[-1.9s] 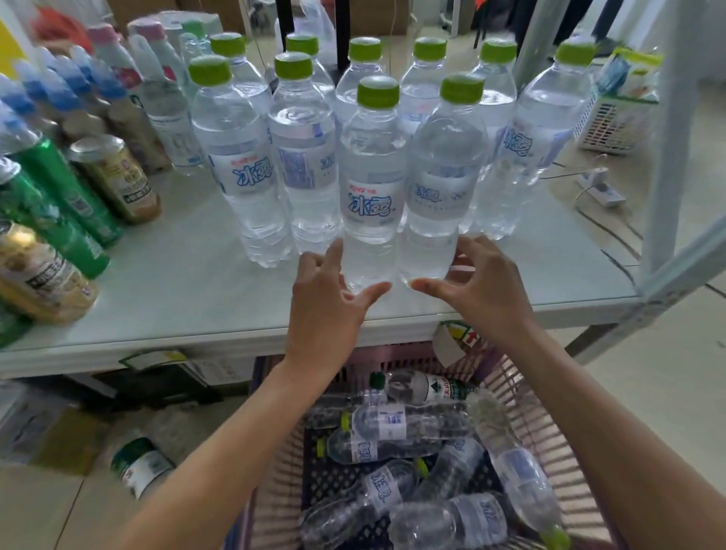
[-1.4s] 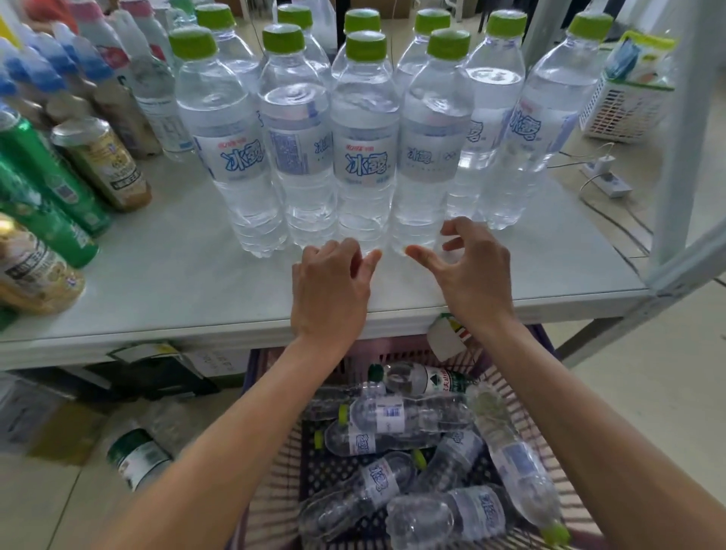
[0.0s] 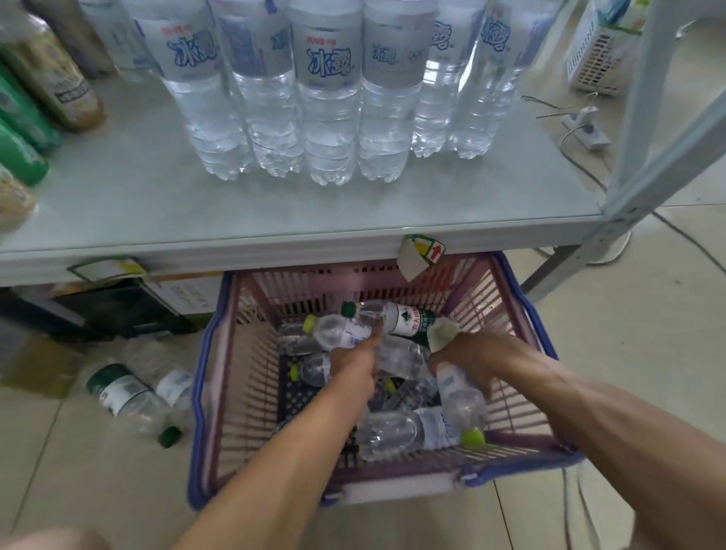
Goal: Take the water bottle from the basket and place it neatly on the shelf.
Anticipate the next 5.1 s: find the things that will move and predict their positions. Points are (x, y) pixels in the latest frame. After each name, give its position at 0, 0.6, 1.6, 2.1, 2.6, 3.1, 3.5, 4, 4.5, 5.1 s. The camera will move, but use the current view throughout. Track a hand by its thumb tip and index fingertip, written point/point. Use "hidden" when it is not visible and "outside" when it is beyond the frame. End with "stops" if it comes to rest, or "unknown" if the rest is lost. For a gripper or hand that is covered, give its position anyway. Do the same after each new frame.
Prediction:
water bottle with lime cap: (369, 342) (352, 346) (480, 81) (490, 79) (472, 62) stops
water bottle with lime cap: (456, 383) (429, 273) (570, 60) (563, 64) (546, 63) (539, 69) stops
water bottle with lime cap: (318, 371) (318, 371) (318, 371) (318, 371) (318, 371) (318, 371) (318, 371) (339, 365) (351, 362) (317, 341)
water bottle with lime cap: (411, 432) (411, 432) (411, 432) (411, 432) (411, 432) (411, 432) (411, 432) (409, 437) (412, 409) (383, 387)
left hand: (386, 324)/(362, 348) (375, 383)/(346, 325) (503, 124)/(461, 78) (487, 170)/(438, 169) (452, 185)/(435, 181) (423, 207)/(430, 198) (365, 325)/(364, 331) unknown
right hand: (473, 400)/(444, 378) (425, 316)/(424, 289) (524, 82)/(533, 110) (503, 137)/(515, 108) (479, 177)/(506, 137) (480, 191)/(509, 176) (437, 354)/(446, 361) (377, 405)/(393, 416) (402, 384)/(402, 386) (432, 353)/(431, 351)

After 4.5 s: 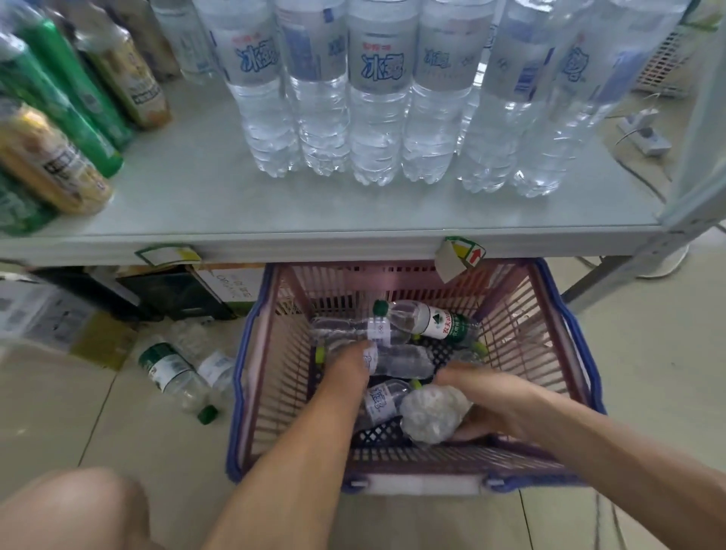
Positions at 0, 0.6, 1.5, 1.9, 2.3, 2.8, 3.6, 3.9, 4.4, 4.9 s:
water bottle with lime cap: (380, 359) (349, 335) (333, 345) (329, 350) (223, 78) (223, 75) (228, 87) stops
water bottle with lime cap: (439, 411) (412, 385) (401, 353) (431, 267) (446, 55) (316, 84) (312, 81) stops
left hand: (379, 347)/(372, 358) (363, 327)/(331, 313) (354, 353)/(335, 337) (333, 374)/(346, 326) (268, 137)/(262, 60) (269, 91)/(224, 54) (294, 154)/(253, 106) (302, 165)/(253, 109) (301, 173)/(266, 125) (318, 272)/(280, 281)
right hand: (431, 384)/(431, 387) (464, 355)/(463, 353) (383, 376)/(395, 360) (396, 331)/(408, 269) (371, 147)/(407, 107) (293, 163)/(336, 127) (305, 202)/(346, 178) (369, 196)/(360, 177) (379, 199)/(377, 194) (405, 349)/(427, 369)

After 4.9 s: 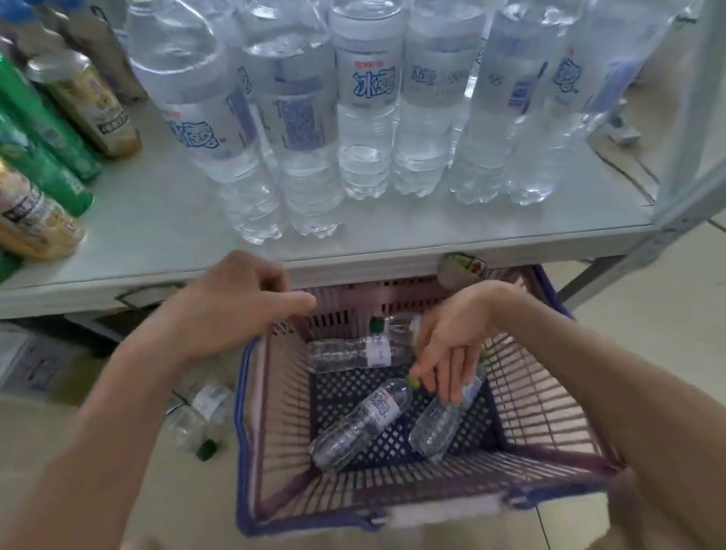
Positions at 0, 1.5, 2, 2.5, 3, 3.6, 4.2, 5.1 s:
water bottle with lime cap: (363, 423) (384, 359) (379, 215) (399, 132) (388, 120) (375, 116) stops
water bottle with lime cap: (445, 414) (493, 256) (548, 110) (480, 108) (470, 108) (460, 105) (459, 111) (459, 111)
water bottle with lime cap: (358, 353) (358, 353) (358, 353) (358, 353) (358, 353) (358, 353) (383, 439) (409, 419)
water bottle with dark green cap and label: (403, 329) (403, 329) (403, 329) (403, 329) (403, 329) (403, 329) (425, 397) (435, 291)
left hand: (318, 304)/(278, 320) (384, 392)/(389, 340) (398, 285)/(399, 215) (447, 183)/(379, 115) (428, 203)/(358, 223) (401, 233)/(346, 254) (371, 445)/(366, 421) (400, 437)/(402, 400)
right hand: (411, 369)/(434, 387) (490, 329)/(458, 273) (479, 191)/(499, 127) (435, 198)/(449, 141) (425, 221)/(447, 180) (427, 238)/(446, 212) (449, 406)/(435, 380) (433, 358)/(413, 294)

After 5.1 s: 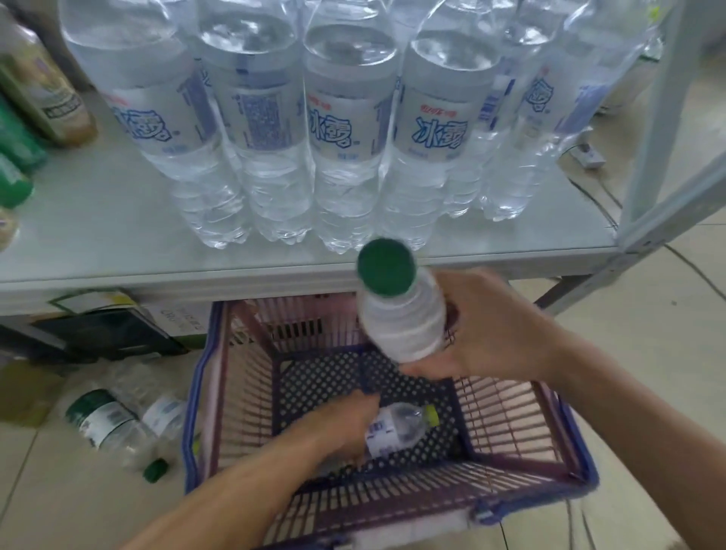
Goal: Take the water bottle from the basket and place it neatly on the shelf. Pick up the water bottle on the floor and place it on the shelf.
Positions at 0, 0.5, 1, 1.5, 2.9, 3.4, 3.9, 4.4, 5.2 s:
water bottle with lime cap: (377, 435) (471, 316) (559, 156) (540, 126) (510, 134) stops
water bottle with dark green cap and label: (402, 308) (692, 133) (625, 144) (610, 139) (582, 145) (566, 159) stops
water bottle with dark green cap and label: (116, 432) (116, 432) (116, 432) (116, 432) (116, 432) (116, 432) (116, 432) (116, 432) (91, 458)
left hand: (366, 456)/(370, 416) (452, 369)/(450, 302) (560, 219)/(521, 155) (541, 207)/(474, 164) (476, 255)/(454, 264) (478, 314)/(471, 320) (370, 378)/(363, 379) (77, 436)/(81, 444) (87, 471)/(119, 422)
right hand: (400, 377)/(381, 309) (559, 193)/(608, 163) (527, 219)/(554, 176) (517, 258)/(520, 207) (515, 259)/(536, 209) (474, 299)/(507, 317) (391, 367)/(404, 352) (184, 407)/(169, 415) (149, 430)/(143, 406)

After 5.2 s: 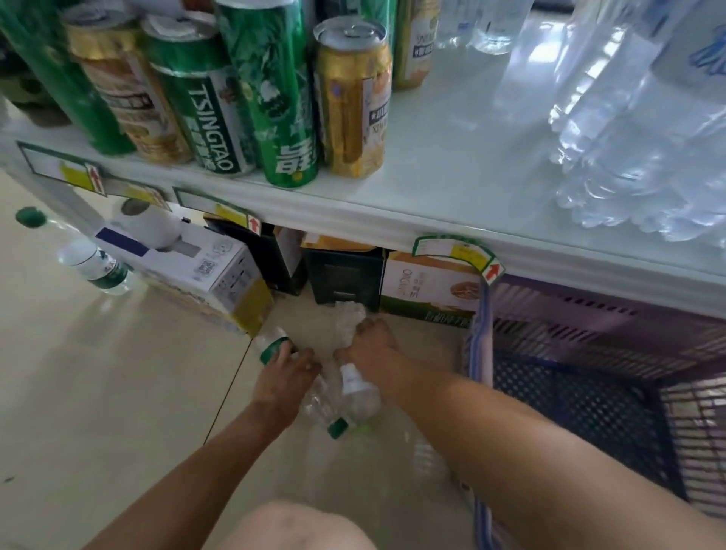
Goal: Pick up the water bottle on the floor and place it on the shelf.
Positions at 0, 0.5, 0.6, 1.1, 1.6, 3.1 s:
water bottle with dark green cap and label: (302, 383) (275, 376) (271, 362) (307, 344) (528, 107) (615, 29)
water bottle with lime cap: (356, 369) (341, 368) (325, 367) (416, 31) outside outside
left hand: (289, 392)/(315, 358) (275, 407)/(289, 376) (283, 386)/(275, 362) (324, 381)/(304, 336) (550, 165)/(496, 102) (626, 107)/(551, 58)
right hand: (349, 376)/(340, 351) (357, 355)/(343, 339) (353, 359)/(339, 333) (399, 183)/(436, 153) (472, 41)/(496, 92) (522, 224)/(525, 220)

